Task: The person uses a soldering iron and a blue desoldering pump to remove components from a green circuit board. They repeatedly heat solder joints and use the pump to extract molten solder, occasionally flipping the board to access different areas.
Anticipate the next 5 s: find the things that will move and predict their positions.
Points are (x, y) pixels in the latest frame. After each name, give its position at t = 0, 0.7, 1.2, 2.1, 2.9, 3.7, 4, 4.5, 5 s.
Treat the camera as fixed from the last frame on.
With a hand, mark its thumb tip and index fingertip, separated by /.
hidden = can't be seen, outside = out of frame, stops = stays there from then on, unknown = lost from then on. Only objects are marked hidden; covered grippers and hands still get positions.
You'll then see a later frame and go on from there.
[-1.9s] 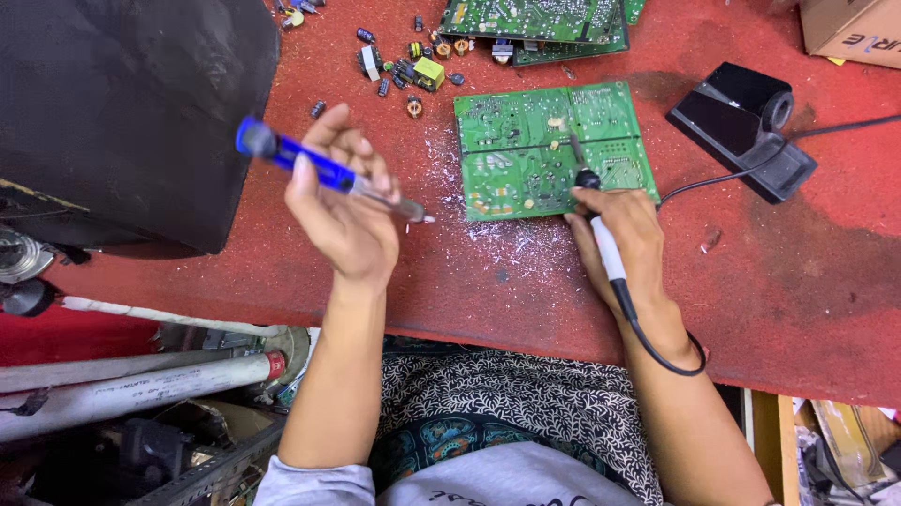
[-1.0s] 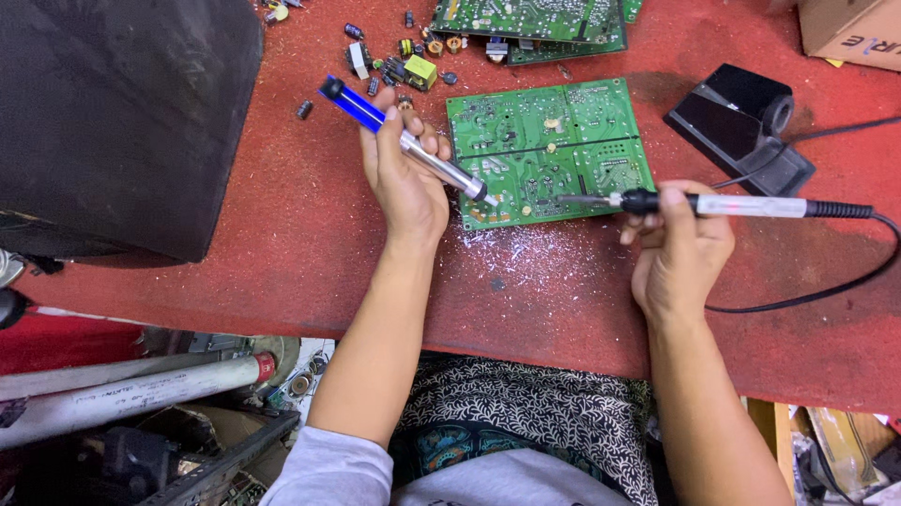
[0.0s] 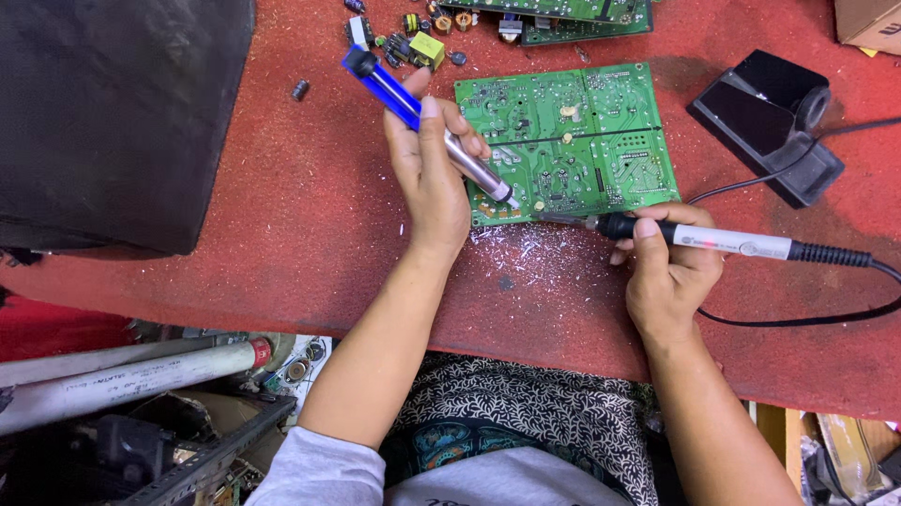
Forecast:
white and black soldering iron: (700, 236) (616, 334) (622, 327) (652, 300) (676, 264) (680, 244) (686, 231) (686, 223) (685, 231)
left hand: (427, 107)/(424, 78) (449, 113)/(443, 80) (447, 111)/(440, 80) (447, 113)/(438, 82) (447, 114)/(438, 80) (453, 116)/(441, 81) (458, 116)/(446, 79) (446, 119)/(439, 84) (459, 124)/(449, 87)
right hand: (647, 219)/(648, 215) (567, 287)/(593, 291) (573, 282)/(599, 285) (601, 265)/(620, 267) (630, 234)/(638, 241) (631, 220)/(636, 228) (625, 214)/(639, 219) (626, 207)/(640, 212) (629, 207)/(643, 222)

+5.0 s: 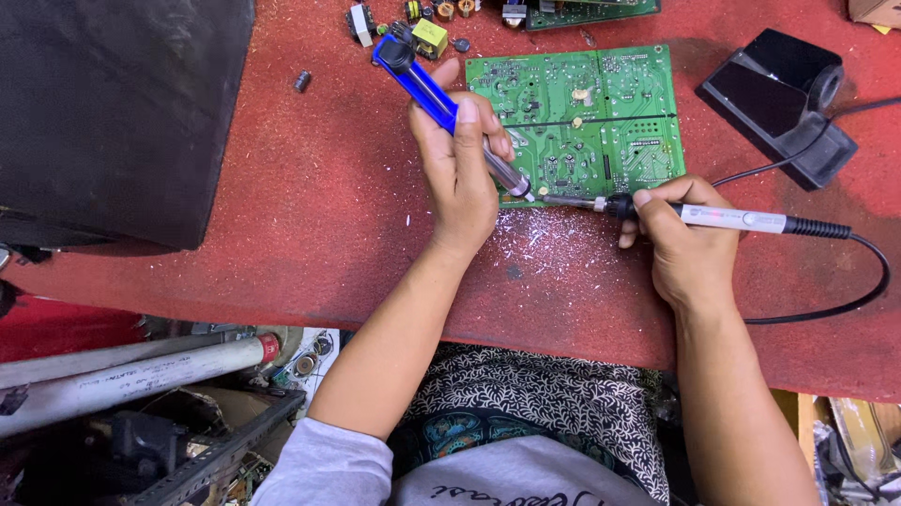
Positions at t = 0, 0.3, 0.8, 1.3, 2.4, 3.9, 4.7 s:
blue desoldering pump: (455, 121) (465, 123) (549, 135) (437, 157) (440, 121) (453, 123) (449, 124)
white and black soldering iron: (695, 215) (706, 218) (752, 222) (755, 219) (702, 219) (698, 214) (698, 212)
left hand: (464, 109)/(453, 72) (477, 114)/(468, 76) (571, 148)/(572, 128) (344, 130)/(458, 182) (399, 83)/(414, 46) (431, 100)/(449, 66) (429, 102)/(447, 72)
right hand: (638, 192)/(652, 206) (653, 192)/(665, 206) (718, 187)/(727, 220) (725, 186)/(731, 216) (647, 193)/(654, 203) stops

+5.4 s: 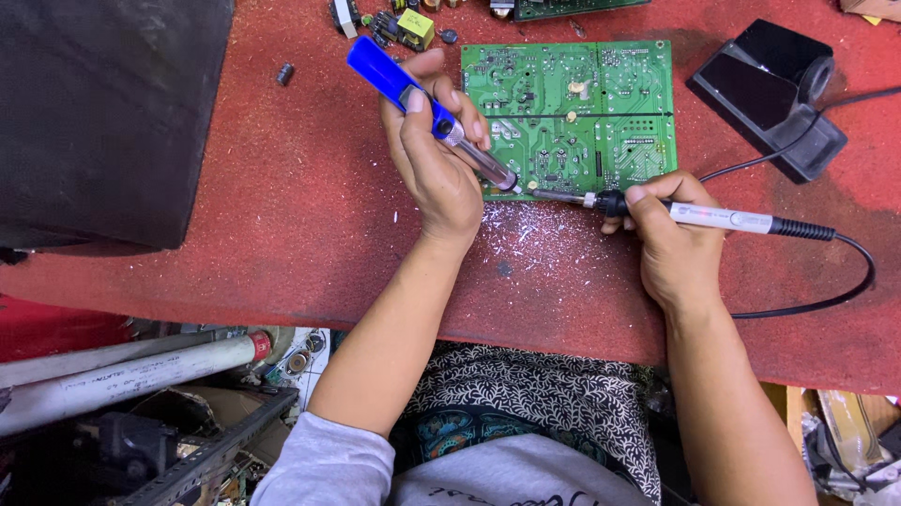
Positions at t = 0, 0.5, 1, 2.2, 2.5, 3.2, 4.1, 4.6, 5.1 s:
blue desoldering pump: (436, 119) (438, 118) (447, 118) (431, 120) (433, 106) (441, 111) (453, 116) stops
white and black soldering iron: (683, 212) (681, 214) (680, 216) (690, 214) (687, 212) (684, 237) (615, 301) (610, 303) (588, 311)
left hand: (417, 97)/(435, 65) (420, 99)/(435, 64) (437, 102)/(451, 65) (430, 86)/(379, 22) (408, 74)/(401, 12) (430, 96)/(434, 48) (450, 101)/(451, 57) stops
right hand: (630, 190)/(640, 202) (628, 190)/(639, 202) (629, 190)/(639, 203) (640, 186)/(647, 198) (635, 186)/(643, 197) (628, 205)/(643, 209) (566, 253)/(587, 257) (562, 255)/(582, 257) (549, 257)/(568, 262)

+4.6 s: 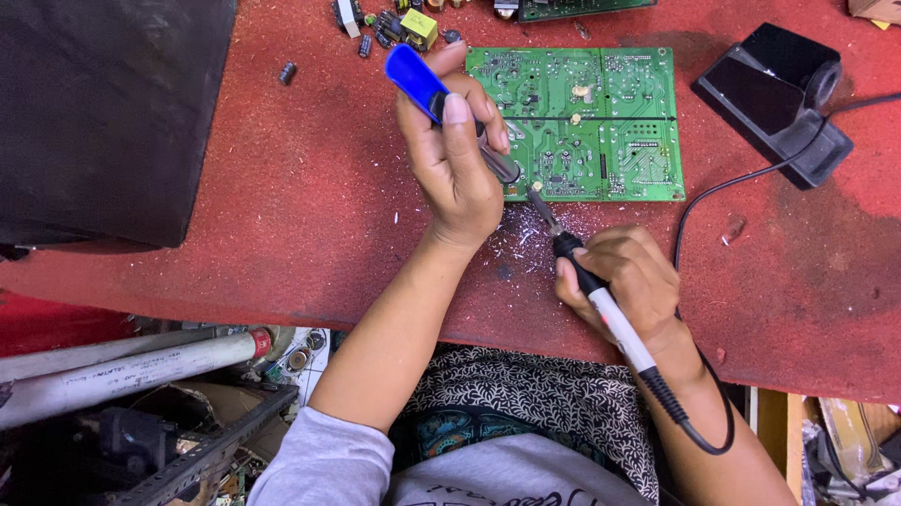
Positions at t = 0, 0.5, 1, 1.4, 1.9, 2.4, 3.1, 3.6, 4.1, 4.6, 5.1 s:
blue desoldering pump: (453, 117) (453, 117) (455, 116) (453, 112) (458, 110) (460, 109) (456, 98) (468, 97) (553, 98) (347, 117) (372, 115)
white and black soldering iron: (608, 306) (586, 314) (586, 311) (589, 308) (585, 310) (585, 309) (586, 308) (588, 308) (695, 311) (635, 313) (619, 311)
left hand: (453, 101)/(458, 58) (452, 103)/(457, 58) (452, 102)/(460, 59) (448, 97)/(456, 54) (453, 95)/(462, 51) (459, 97)/(467, 52) (449, 84)/(451, 37) (466, 83)/(471, 33) (575, 100)/(544, 28) (231, 100)/(372, 98) (350, 75)/(284, 21)
right hand: (560, 258)/(581, 260) (548, 259)/(567, 265) (548, 255)/(570, 265) (545, 260)/(573, 262) (546, 255)/(568, 262) (540, 258)/(566, 260) (543, 258)/(573, 263) (544, 256)/(569, 259) (666, 245)/(685, 257) (586, 261)/(609, 263) (571, 259)/(593, 264)

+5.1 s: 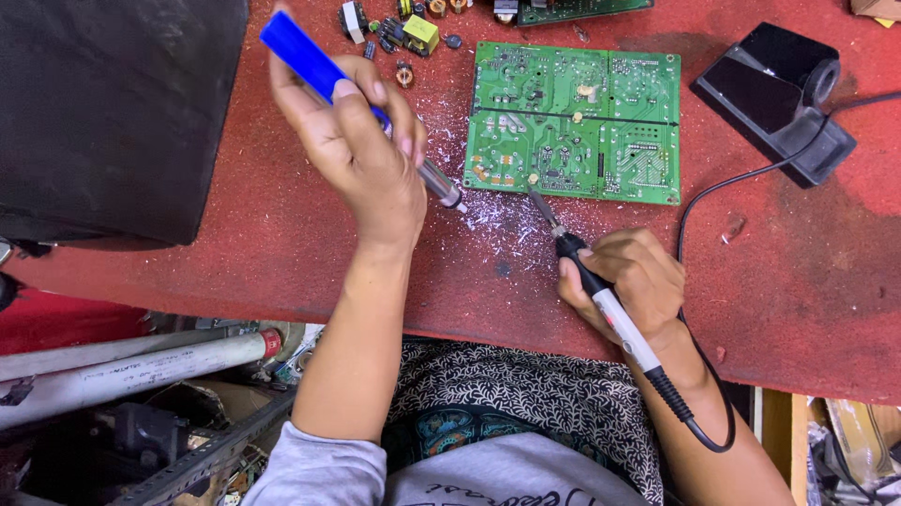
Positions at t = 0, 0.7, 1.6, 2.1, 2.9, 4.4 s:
blue desoldering pump: (369, 117) (439, 134) (449, 196) (452, 189) (481, 150) (448, 234)
white and black soldering iron: (611, 306) (647, 300) (618, 196) (627, 187) (674, 132) (616, 143)
green circuit board with black cross lines: (574, 121) (574, 121) (591, 125) (593, 119) (647, 90) (569, 127)
left hand: (348, 79)/(286, 29) (462, 133)/(476, 98) (493, 183)/(492, 174) (500, 167)/(491, 160) (546, 118)/(519, 116) (492, 234)/(491, 223)
right hand: (564, 256)/(586, 260) (586, 268)/(625, 246) (557, 189)/(609, 141) (565, 177)/(619, 141) (607, 114)/(669, 90) (553, 150)/(582, 106)

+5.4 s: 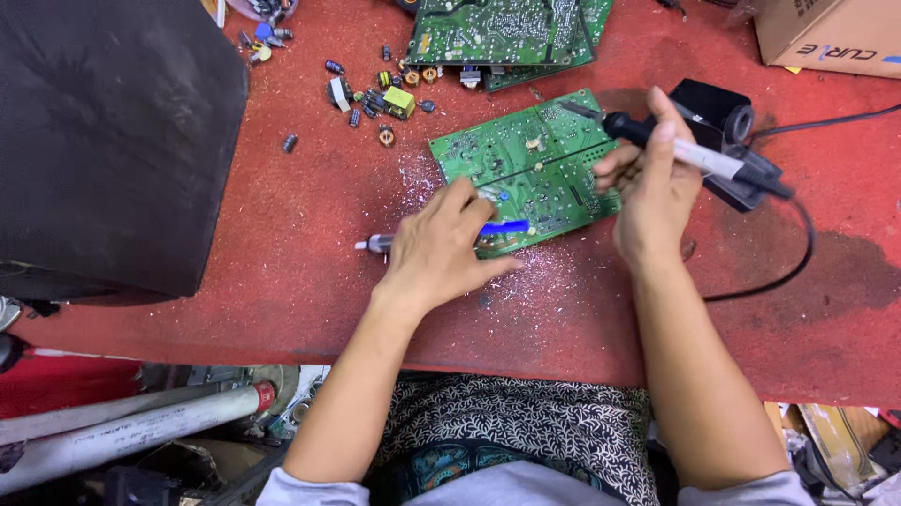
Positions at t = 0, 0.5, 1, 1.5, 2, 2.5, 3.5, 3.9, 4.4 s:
blue desoldering pump: (443, 236) (398, 227) (391, 209) (437, 216) (433, 217) (433, 218) (433, 208) (446, 214) (432, 215)
white and black soldering iron: (676, 148) (687, 137) (686, 167) (644, 179) (624, 194) (628, 199) (646, 191) (653, 190) (629, 203)
green circuit board with black cross lines: (535, 171) (536, 166) (527, 188) stops
left hand: (513, 266)/(491, 220) (450, 214)/(439, 191) (438, 187)/(417, 187) (488, 204)/(470, 203) (479, 209)/(462, 204) (486, 208)/(467, 201) (473, 201)/(469, 188) (489, 214)/(486, 200) (482, 216)/(468, 200)
right hand: (671, 124)/(655, 96) (707, 112)/(661, 100) (689, 141)/(647, 132) (621, 166)/(617, 162) (585, 188)/(584, 179) (589, 186)/(588, 179) (618, 179)/(617, 172) (624, 176)/(623, 170) (595, 192)/(593, 187)

